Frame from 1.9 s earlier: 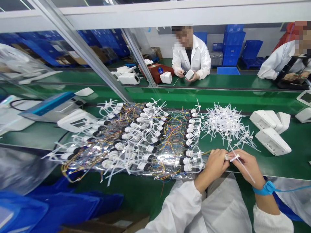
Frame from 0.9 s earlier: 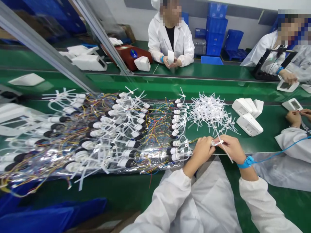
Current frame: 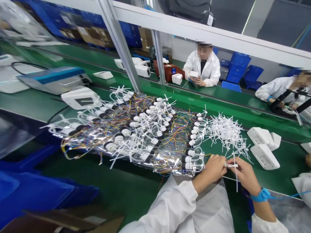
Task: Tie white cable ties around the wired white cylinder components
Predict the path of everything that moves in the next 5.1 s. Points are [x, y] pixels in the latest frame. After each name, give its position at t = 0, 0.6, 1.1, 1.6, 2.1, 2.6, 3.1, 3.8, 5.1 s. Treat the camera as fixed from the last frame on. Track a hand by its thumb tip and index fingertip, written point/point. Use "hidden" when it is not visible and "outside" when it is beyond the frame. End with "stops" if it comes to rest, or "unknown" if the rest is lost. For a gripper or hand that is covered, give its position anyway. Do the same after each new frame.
wired white cylinder component: [225, 165] [225, 165] [223, 164] [221, 160] [220, 158] [222, 163] [221, 165] stops
white cable tie: [235, 166] [234, 166] [235, 165] [229, 157] [226, 151] [234, 159] [234, 161] stops
left hand: [226, 167]/[225, 167] [227, 169]/[225, 166] [224, 166]/[224, 166] [225, 165]/[224, 161] [225, 161]/[223, 158] [226, 166]/[225, 163] [224, 167]/[224, 165] [224, 168]/[225, 165] [227, 171]/[224, 165]
right hand: [229, 165]/[227, 166] [230, 166]/[225, 165] [228, 164]/[226, 164] [235, 160]/[228, 160] [228, 164]/[225, 158] [228, 161]/[225, 162] [229, 162]/[225, 164] [228, 163]/[224, 167] [246, 173]/[241, 168]

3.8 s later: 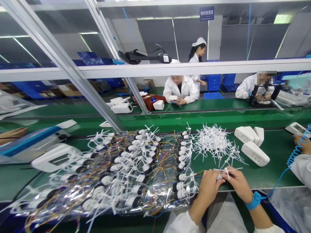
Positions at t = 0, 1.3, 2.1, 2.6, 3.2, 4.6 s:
wired white cylinder component: [219, 177] [220, 177] [220, 177] [214, 173] stops
white cable tie: [226, 170] [229, 170] [226, 172] [220, 165] stops
right hand: [222, 173]/[220, 178] [242, 177]/[238, 173] [227, 173]/[224, 170] [223, 167]/[220, 166] [224, 169]/[224, 168] [222, 170]/[225, 171]

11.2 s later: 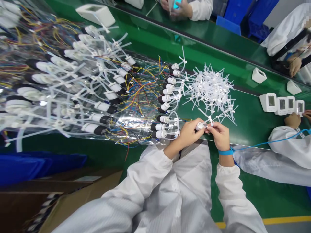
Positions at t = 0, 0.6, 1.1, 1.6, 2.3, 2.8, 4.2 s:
wired white cylinder component: [200, 126] [207, 127] [213, 116] [211, 115] [221, 95] [152, 28] [129, 46]
white cable tie: [210, 120] [218, 122] [220, 112] [216, 111] [221, 82] [138, 11] hidden
left hand: [204, 128]/[204, 130] [213, 130]/[211, 129] [218, 120]/[217, 114] [215, 114]/[214, 108] [211, 161]/[208, 126] unknown
right hand: [207, 128]/[207, 127] [212, 127]/[211, 126] [220, 125]/[221, 115] [209, 128]/[211, 114] [211, 97]/[216, 87] [148, 35]/[149, 29] [129, 43]/[131, 44]

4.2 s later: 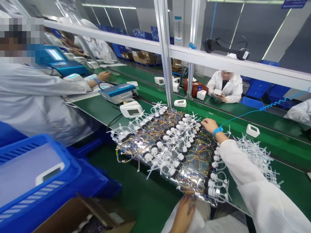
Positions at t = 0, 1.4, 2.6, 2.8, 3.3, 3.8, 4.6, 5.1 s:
clear plastic tray of wired cylinders: [198, 163] [198, 163] [198, 163] [198, 163] [198, 160] [200, 162] [204, 171] [204, 173]
right hand: [202, 123]/[201, 122] [250, 200]/[243, 187] [281, 208]/[261, 184] [239, 157]/[231, 148] [210, 130]/[211, 124] [211, 130]/[214, 130] [214, 140]/[213, 138] [214, 142]/[212, 138]

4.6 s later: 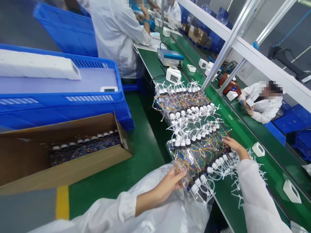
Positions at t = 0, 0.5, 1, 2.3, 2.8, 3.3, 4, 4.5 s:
left hand: [188, 170]/[187, 165] [188, 167]/[178, 155] [188, 166]/[181, 154] [190, 168]/[188, 156] [189, 166]/[188, 155] [189, 167]/[187, 154] [188, 166]/[185, 153] [188, 167]/[186, 157]
right hand: [222, 139]/[221, 138] [222, 140]/[220, 136] [225, 139]/[226, 137] [175, 136]/[176, 141] [175, 141]/[178, 146] [174, 138]/[178, 142] [194, 139]/[192, 138] [184, 143]/[186, 141]

